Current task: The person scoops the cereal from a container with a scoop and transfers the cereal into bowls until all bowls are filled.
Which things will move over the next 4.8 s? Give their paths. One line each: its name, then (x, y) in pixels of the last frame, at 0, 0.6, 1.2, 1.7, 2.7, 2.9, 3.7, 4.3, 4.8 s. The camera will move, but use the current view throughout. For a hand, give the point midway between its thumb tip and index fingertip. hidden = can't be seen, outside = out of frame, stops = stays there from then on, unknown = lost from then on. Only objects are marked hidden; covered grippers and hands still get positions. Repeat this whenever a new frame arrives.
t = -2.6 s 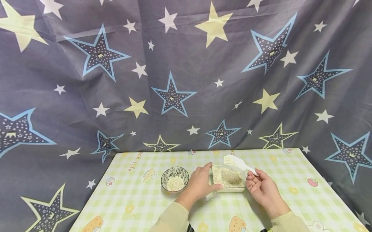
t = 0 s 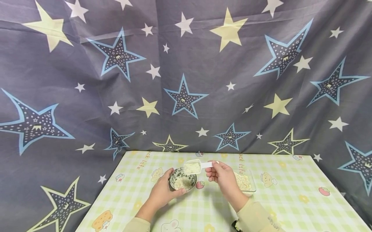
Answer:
white plastic scoop: (197, 166) (196, 166) (197, 165) (195, 165) (195, 169) (214, 166) (257, 171) (255, 174) (250, 172)
left hand: (175, 177) (175, 177) (175, 177) (174, 177) (175, 177) (176, 177) (208, 176) (221, 176) (221, 175)
right hand: (205, 162) (201, 161) (201, 160) (197, 164) (199, 171) (217, 163) (264, 166) (260, 169) (253, 165)

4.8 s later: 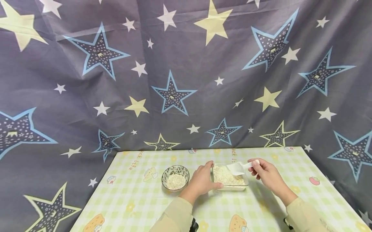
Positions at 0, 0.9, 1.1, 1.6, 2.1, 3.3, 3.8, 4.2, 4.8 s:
white plastic scoop: (241, 168) (238, 172) (239, 173) (242, 168) (242, 165) (226, 161) (208, 162) (197, 164) (192, 166)
left hand: (213, 172) (213, 171) (213, 171) (213, 172) (204, 169) (166, 176) stops
right hand: (244, 160) (242, 167) (243, 169) (251, 166) (251, 167) (235, 161) (218, 162) (207, 163) (203, 164)

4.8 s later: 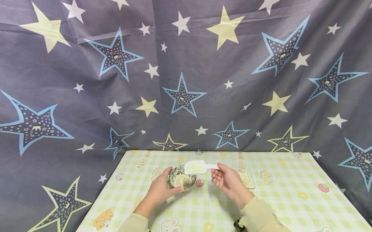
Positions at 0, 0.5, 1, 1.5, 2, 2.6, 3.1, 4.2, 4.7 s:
white plastic scoop: (200, 167) (197, 167) (195, 169) (195, 169) (196, 168) (192, 167) (188, 176) (215, 166) (241, 170)
left hand: (173, 176) (173, 176) (173, 176) (172, 176) (173, 176) (173, 176) (173, 176) (176, 175) (189, 175)
right hand: (211, 165) (207, 165) (202, 164) (200, 165) (198, 166) (193, 171) (187, 182) (225, 163) (250, 167)

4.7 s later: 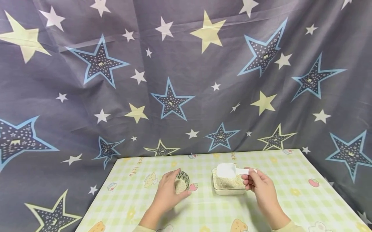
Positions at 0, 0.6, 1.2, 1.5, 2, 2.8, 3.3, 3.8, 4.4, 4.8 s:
white plastic scoop: (232, 171) (243, 175) (244, 174) (239, 173) (241, 176) (242, 177) (242, 170) (239, 167) (216, 164) (199, 166)
left hand: (182, 179) (207, 181) (212, 175) (212, 175) (212, 175) (212, 175) (210, 175) (177, 175) (167, 181) (166, 181)
right hand: (241, 167) (249, 169) (243, 168) (237, 170) (243, 169) (249, 174) (252, 172) (249, 168) (227, 164) (210, 163)

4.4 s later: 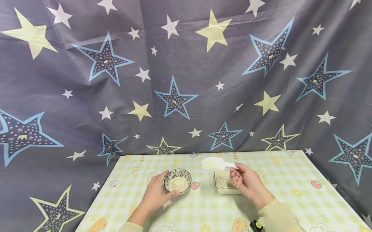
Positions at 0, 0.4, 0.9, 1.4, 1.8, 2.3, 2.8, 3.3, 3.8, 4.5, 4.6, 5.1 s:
white plastic scoop: (219, 164) (202, 165) (191, 166) (189, 167) (189, 167) (190, 166) (191, 164) (189, 163) (185, 169) (190, 171) (195, 172) (227, 167)
right hand: (229, 163) (213, 162) (201, 164) (196, 163) (194, 163) (194, 161) (194, 161) (191, 165) (185, 174) (192, 172) (198, 168) (235, 164)

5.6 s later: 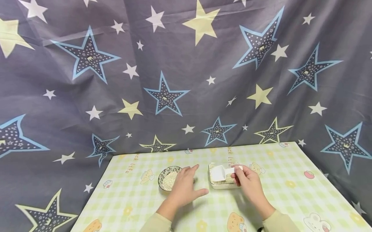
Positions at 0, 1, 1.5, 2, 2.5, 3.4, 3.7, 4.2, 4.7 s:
white plastic scoop: (223, 172) (240, 170) (239, 169) (236, 175) (237, 174) (238, 166) (236, 164) (229, 162) (214, 164)
left hand: (198, 176) (211, 170) (210, 171) (210, 171) (210, 170) (207, 167) (188, 167) (163, 179) (164, 179)
right hand: (228, 166) (242, 164) (237, 164) (241, 171) (246, 173) (248, 170) (248, 167) (241, 166) (225, 166)

